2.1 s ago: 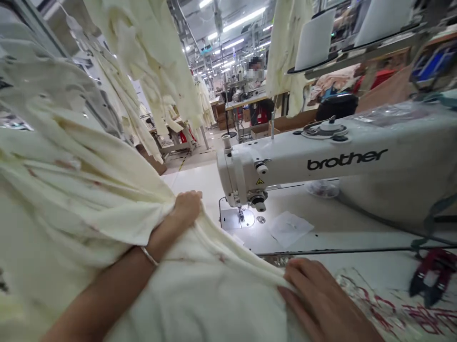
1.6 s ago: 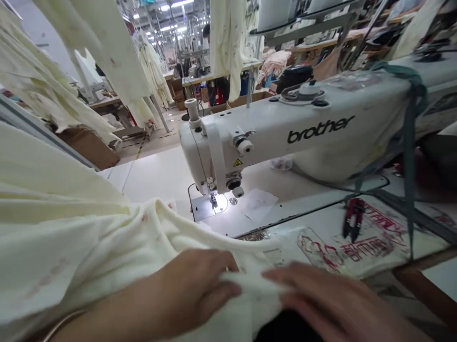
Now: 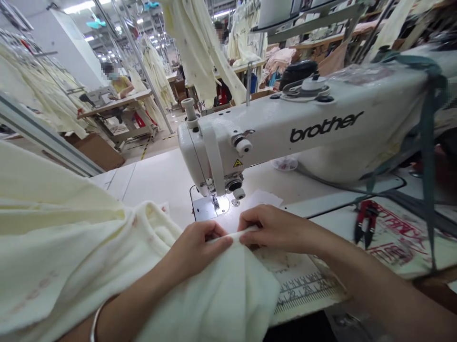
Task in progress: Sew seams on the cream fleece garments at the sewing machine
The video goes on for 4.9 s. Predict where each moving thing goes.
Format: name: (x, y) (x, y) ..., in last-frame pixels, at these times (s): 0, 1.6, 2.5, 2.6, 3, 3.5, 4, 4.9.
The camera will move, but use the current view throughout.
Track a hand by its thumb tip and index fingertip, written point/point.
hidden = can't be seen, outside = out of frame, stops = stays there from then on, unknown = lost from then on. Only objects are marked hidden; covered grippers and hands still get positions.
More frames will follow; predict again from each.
cream fleece garment: (125, 256) (111, 247) (105, 255) (105, 253) (109, 237) (112, 234) (108, 236) (107, 237)
left hand: (230, 238)/(227, 246) (208, 200)/(209, 200) (209, 202)/(207, 204) (209, 201)/(209, 201) stops
right hand: (245, 238)/(246, 241) (234, 203)/(228, 201) unknown

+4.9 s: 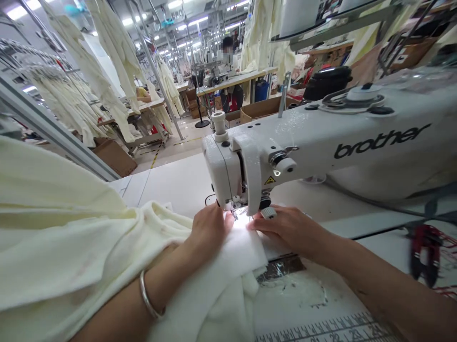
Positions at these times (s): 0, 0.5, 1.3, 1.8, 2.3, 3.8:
cream fleece garment: (125, 249) (127, 246) (131, 244) (142, 240) (141, 241) (134, 241)
left hand: (228, 215)/(226, 213) (226, 213)/(228, 210) (226, 211)/(229, 208) (223, 211)/(225, 214) (221, 214)/(224, 220) (218, 209)/(222, 207)
right hand: (257, 220)/(251, 232) (257, 244)/(239, 242) (254, 254)/(233, 237) (252, 247)/(238, 245) (262, 244)/(247, 250) (247, 252)/(233, 234)

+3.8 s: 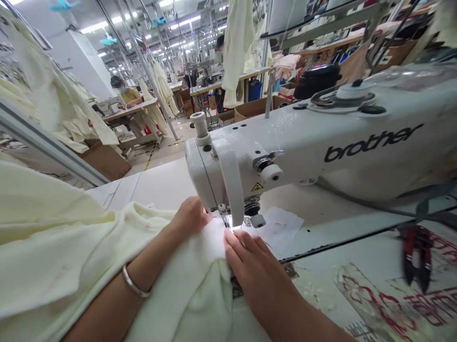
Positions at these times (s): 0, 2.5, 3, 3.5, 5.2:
cream fleece garment: (114, 255) outside hidden hidden hidden
left hand: (209, 213)/(213, 212) outside/(123, 334) unknown

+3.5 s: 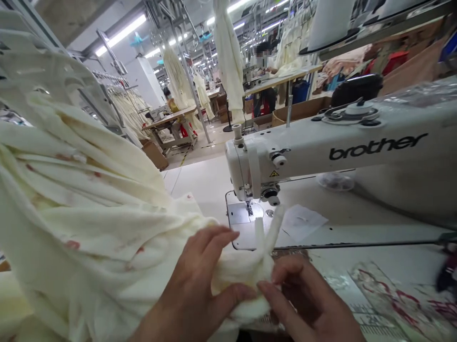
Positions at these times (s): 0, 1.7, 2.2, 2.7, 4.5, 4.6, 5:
cream fleece garment: (121, 233) (34, 186) (34, 186) (34, 186) hidden hidden hidden
cream fleece garment: hidden outside hidden hidden (159, 225) (167, 227) (167, 233)
left hand: (240, 275)/(239, 251) outside/(44, 331) unknown

